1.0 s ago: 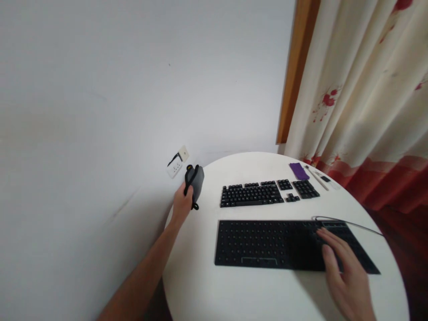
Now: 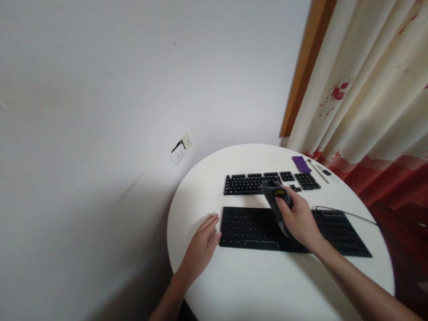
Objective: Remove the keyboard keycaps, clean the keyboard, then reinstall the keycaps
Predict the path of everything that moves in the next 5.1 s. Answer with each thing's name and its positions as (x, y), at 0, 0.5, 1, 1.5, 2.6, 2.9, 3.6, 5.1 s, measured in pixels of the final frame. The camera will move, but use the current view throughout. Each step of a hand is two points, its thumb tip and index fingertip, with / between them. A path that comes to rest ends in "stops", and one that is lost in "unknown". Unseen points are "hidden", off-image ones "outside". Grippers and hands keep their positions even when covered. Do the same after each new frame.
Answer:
gray and yellow cleaning cloth: (278, 202) (245, 218) (260, 220) (265, 237) (289, 244) (322, 247) (275, 233) (249, 213)
left hand: (218, 232)/(221, 217) (221, 238)/(226, 227) (216, 238)/(225, 224) (209, 241)/(224, 223) stops
right hand: (277, 197)/(274, 187) (239, 222)/(229, 220) (264, 222)/(246, 213) (255, 242)/(243, 238) (282, 251)/(263, 242) (332, 259)/(299, 235) (268, 240)/(250, 234) (242, 215)/(235, 212)

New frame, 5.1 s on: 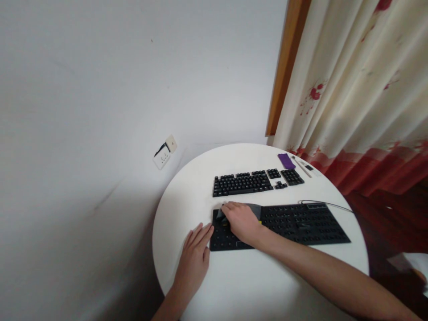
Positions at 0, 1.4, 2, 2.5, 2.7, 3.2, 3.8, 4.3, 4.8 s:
gray and yellow cleaning cloth: (239, 214) (287, 227) (271, 244) (272, 243) (273, 243) (321, 240) (344, 240) (346, 240) (335, 223)
right hand: (232, 217)/(225, 215) (286, 232)/(270, 221) (262, 252)/(247, 248) (267, 250)/(251, 247) (265, 250)/(251, 248) (333, 251)/(311, 233) (357, 257)/(333, 231) (346, 252)/(319, 225) (340, 233)/(316, 211)

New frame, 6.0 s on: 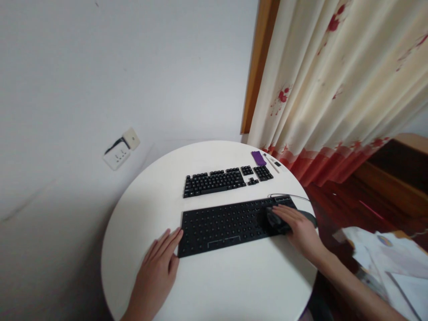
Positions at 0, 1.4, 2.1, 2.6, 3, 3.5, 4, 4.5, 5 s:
gray and yellow cleaning cloth: (290, 219) (294, 221) (230, 254) (209, 243) (234, 241) (229, 244) (302, 237) (318, 234) (326, 195)
right hand: (296, 231)/(273, 212) (290, 223)/(279, 210) (229, 274)/(200, 259) (194, 264)/(181, 257) (222, 253)/(209, 251) (214, 261)/(207, 254) (306, 253)/(283, 227) (325, 245)/(304, 221) (330, 192)/(322, 185)

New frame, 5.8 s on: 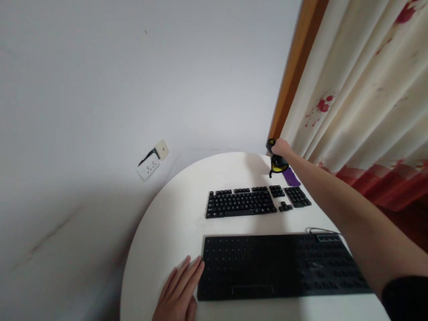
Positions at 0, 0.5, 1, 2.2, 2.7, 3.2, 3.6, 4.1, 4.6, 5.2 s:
gray and yellow cleaning cloth: (277, 156) (259, 165) (260, 166) (264, 165) (259, 164) (262, 161) (265, 162) (269, 167) stops
left hand: (185, 295)/(204, 265) (186, 296)/(204, 265) (188, 296)/(205, 267) (191, 286)/(205, 266) (194, 283)/(206, 263) (194, 282)/(206, 262) (194, 282)/(206, 263) (194, 240)/(201, 227) (209, 212)/(210, 213) (208, 217)/(209, 214)
right hand: (271, 150)/(275, 147) (258, 166)/(258, 162) (268, 169)/(263, 166) (248, 167)/(249, 163) (255, 163)/(257, 163) (257, 164)/(263, 162) (260, 163)/(266, 160) (255, 194)/(253, 183) (255, 234)/(246, 225) (257, 242)/(246, 235)

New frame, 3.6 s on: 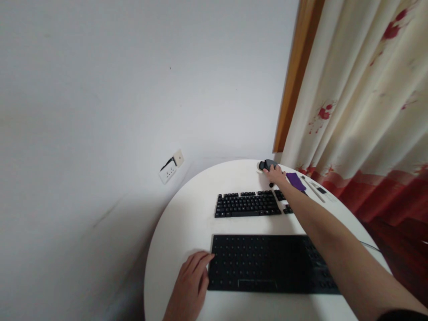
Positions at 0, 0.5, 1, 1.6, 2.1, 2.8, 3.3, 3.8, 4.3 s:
small black keycap: (217, 215) (217, 215) (217, 215) (217, 215) (219, 215) (218, 219) (220, 218) (225, 220) (227, 222)
small black keycap: (223, 215) (223, 215) (223, 215) (223, 215) (223, 215) (223, 216) (231, 229) (236, 254) (237, 255)
left hand: (204, 270)/(214, 254) (204, 231)/(210, 221) (217, 210)/(219, 211) (216, 215)/(218, 213) (217, 216)/(218, 213) (218, 221)/(218, 220) (220, 221)/(222, 214) (225, 223)/(228, 219) (227, 226)/(230, 220)
right hand: (265, 168)/(271, 165) (257, 193)/(256, 185) (256, 228)/(249, 220) (259, 236)/(249, 230) (257, 234)/(249, 230) (224, 216)/(225, 218) (233, 233)/(230, 230) (239, 259)/(234, 254) (241, 261)/(235, 256)

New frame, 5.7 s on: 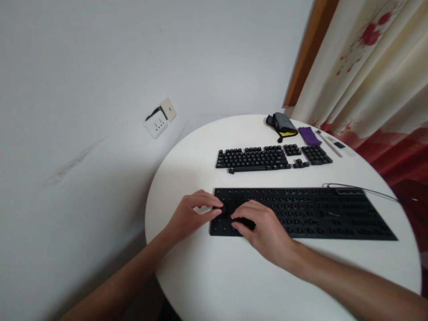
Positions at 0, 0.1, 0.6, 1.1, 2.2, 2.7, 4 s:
small black keycap: (221, 210) (221, 218) (218, 231) (218, 230) (216, 231) stops
small black keycap: (231, 220) (229, 225) (224, 231) stops
small black keycap: (231, 171) (231, 171) (231, 171) (231, 171) (231, 171) (231, 171) (222, 173)
left hand: (223, 210)/(225, 208) (219, 219)/(222, 218) (213, 231)/(219, 231) (213, 231)/(219, 232) (211, 234)/(222, 231) (223, 172)/(228, 171) (224, 174)/(225, 175)
right hand: (234, 224)/(230, 222) (230, 228)/(227, 227) (225, 233)/(223, 234) (226, 232)/(226, 235) (223, 238)/(228, 240) (239, 210)/(236, 214) (254, 177)/(251, 178)

